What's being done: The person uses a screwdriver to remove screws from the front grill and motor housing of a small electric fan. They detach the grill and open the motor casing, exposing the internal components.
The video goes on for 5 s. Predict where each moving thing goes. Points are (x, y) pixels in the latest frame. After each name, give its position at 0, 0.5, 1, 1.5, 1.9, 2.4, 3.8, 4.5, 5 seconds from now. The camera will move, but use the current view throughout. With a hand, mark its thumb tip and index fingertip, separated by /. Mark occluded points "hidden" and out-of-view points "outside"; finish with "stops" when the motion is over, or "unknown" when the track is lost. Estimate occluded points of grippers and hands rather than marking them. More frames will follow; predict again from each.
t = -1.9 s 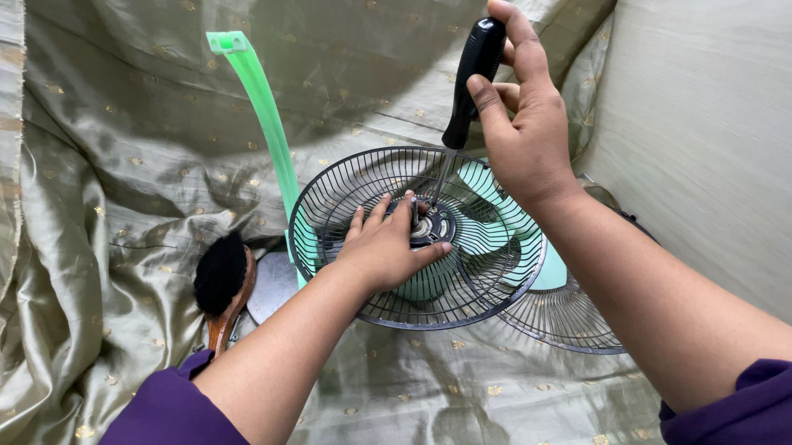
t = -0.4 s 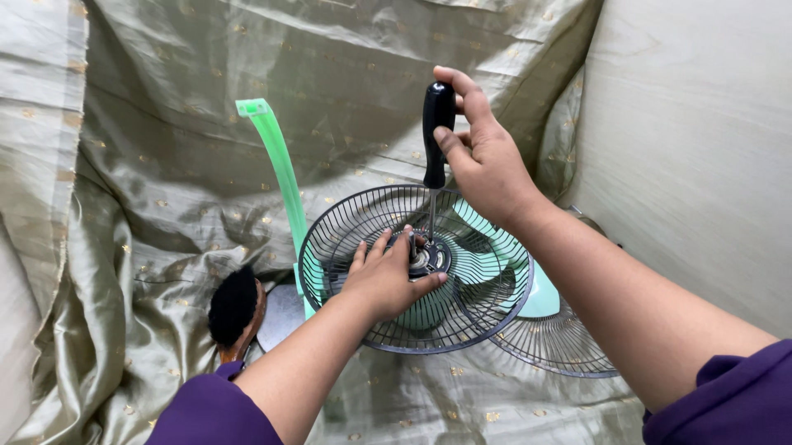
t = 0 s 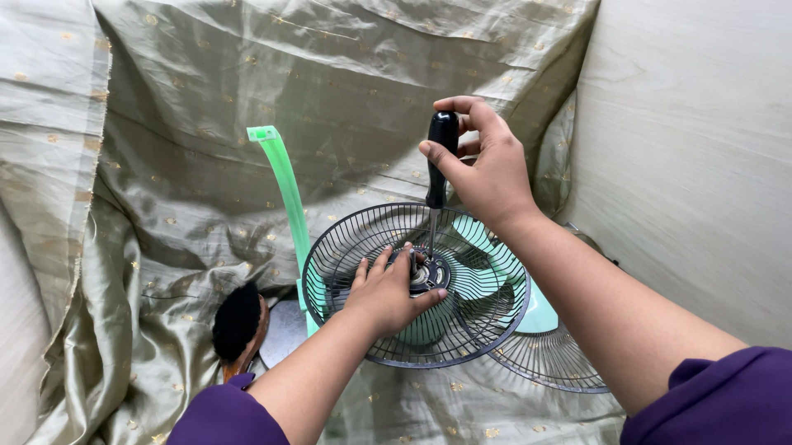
black-handled screwdriver: (439, 171) (420, 174) (439, 169) (430, 169) (438, 166) (441, 172) (437, 168) (412, 172) (412, 169)
left hand: (446, 293)/(405, 246) (444, 296)/(406, 247) (446, 300)/(419, 259) (445, 304)/(424, 262) (446, 304)/(420, 261) (444, 303)/(418, 259) (445, 304)/(419, 256) (443, 303)/(418, 256) (441, 301)/(413, 253)
right hand: (424, 148)/(441, 108) (419, 153)/(415, 104) (420, 141)/(439, 101) (412, 156)/(433, 104) (434, 156)/(449, 99) (430, 177)/(454, 107) (423, 162)/(433, 132) (376, 146)/(391, 166) (375, 168)/(420, 155)

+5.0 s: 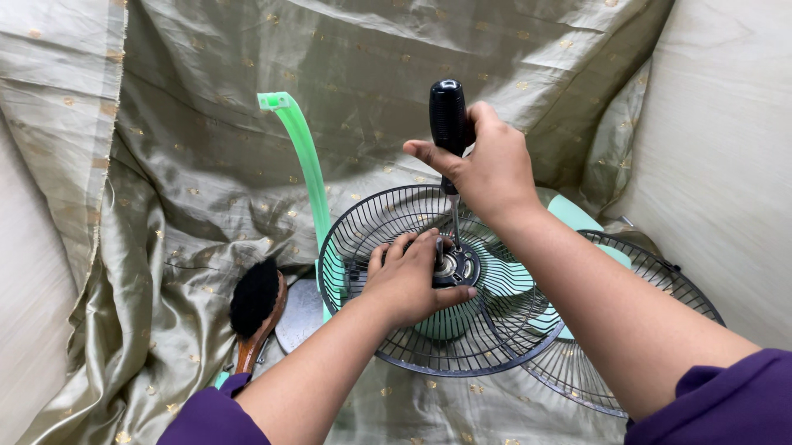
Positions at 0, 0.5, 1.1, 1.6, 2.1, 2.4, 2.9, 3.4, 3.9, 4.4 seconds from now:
black-handled screwdriver: (450, 151) (458, 147) (484, 151) (465, 148) (465, 167) (412, 197) (453, 167) (464, 156) (490, 156) (502, 159)
right hand: (409, 148)/(460, 135) (436, 162)/(458, 151) (472, 169)/(530, 92) (463, 172)/(477, 112) (459, 186)/(455, 158) (402, 211)/(417, 179) (428, 177)/(458, 172) (442, 175)/(458, 170) (475, 176)/(500, 132) (476, 163)/(480, 162)

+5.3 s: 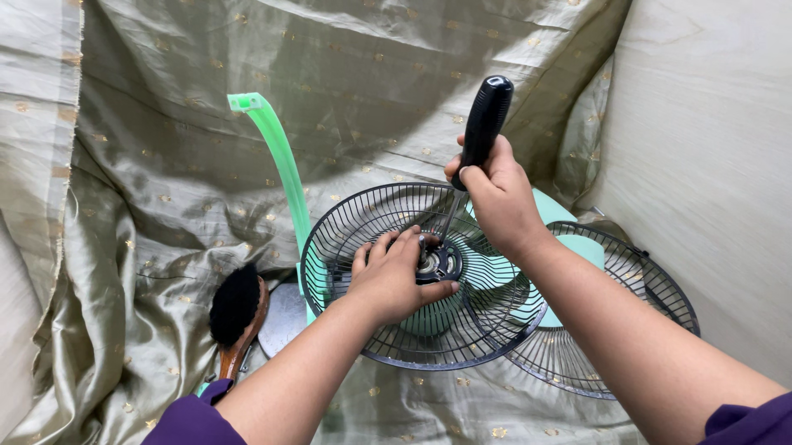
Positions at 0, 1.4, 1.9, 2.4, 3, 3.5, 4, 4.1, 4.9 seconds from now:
black-handled screwdriver: (476, 148) (451, 155) (450, 151) (448, 152) (447, 149) (456, 146) (428, 150) (425, 146) (437, 144)
right hand: (466, 167)/(463, 140) (426, 181)/(453, 149) (426, 172)/(446, 139) (426, 166)/(439, 139) (433, 165)/(443, 142) (437, 167)/(454, 126) (405, 175)/(433, 145) (412, 168)/(436, 127) (425, 162)/(441, 123)

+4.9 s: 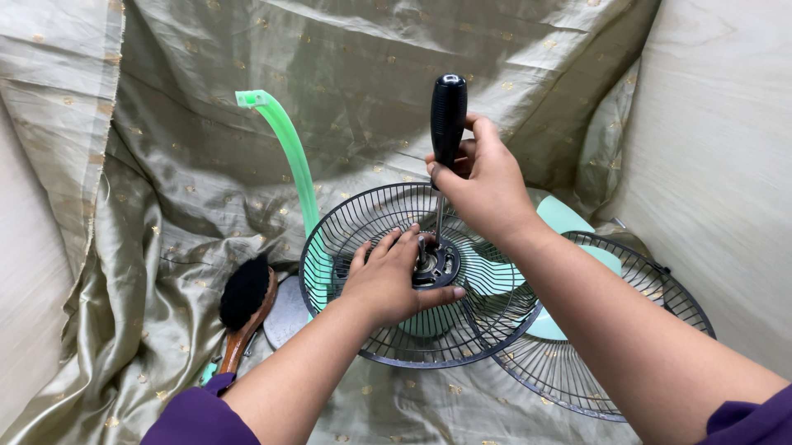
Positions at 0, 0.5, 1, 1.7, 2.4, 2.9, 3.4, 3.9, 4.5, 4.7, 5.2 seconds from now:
right hand: (433, 164)/(450, 127) (416, 174)/(437, 141) (426, 168)/(442, 145) (430, 169)/(440, 142) (429, 169)/(453, 141) (437, 178)/(449, 148) (434, 175)/(440, 137) (413, 172)/(436, 140) (426, 166)/(430, 147) (416, 167)/(432, 149) (429, 154)/(450, 135)

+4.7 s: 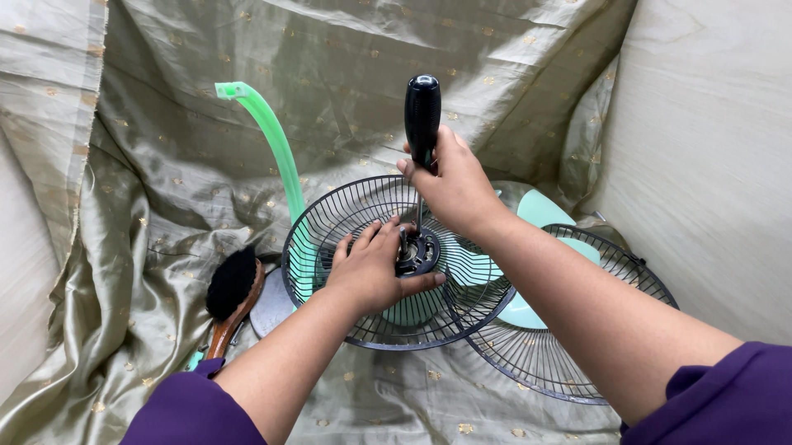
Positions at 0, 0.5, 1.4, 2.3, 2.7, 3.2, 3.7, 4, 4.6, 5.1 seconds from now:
black-handled screwdriver: (422, 142) (436, 136) (425, 142) (428, 145) (438, 142) (429, 139) (423, 146) (419, 140) (427, 140) (417, 137)
right hand: (402, 162)/(418, 145) (415, 149)/(436, 131) (406, 170)/(432, 131) (412, 170)/(435, 145) (418, 159)/(440, 136) (424, 156)/(441, 119) (401, 160)/(417, 133) (411, 159)/(430, 121) (408, 157)/(423, 138) (409, 166)/(419, 157)

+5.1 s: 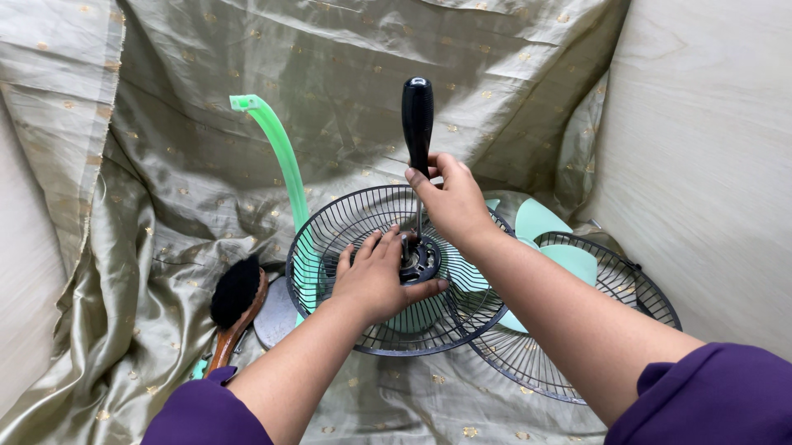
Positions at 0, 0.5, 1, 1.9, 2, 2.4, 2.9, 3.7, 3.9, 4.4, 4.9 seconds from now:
black-handled screwdriver: (418, 146) (437, 144) (446, 146) (439, 146) (437, 145) (437, 143) (435, 147) (430, 144) (436, 145) (431, 146) (428, 146)
right hand: (411, 174)/(419, 165) (420, 163)/(438, 144) (425, 164)/(446, 145) (425, 159)/(438, 128) (418, 159)/(444, 123) (423, 157)/(436, 132) (418, 161)/(442, 134) (425, 155)/(443, 120) (419, 155)/(448, 123) (415, 159)/(440, 126) (415, 163)/(438, 131)

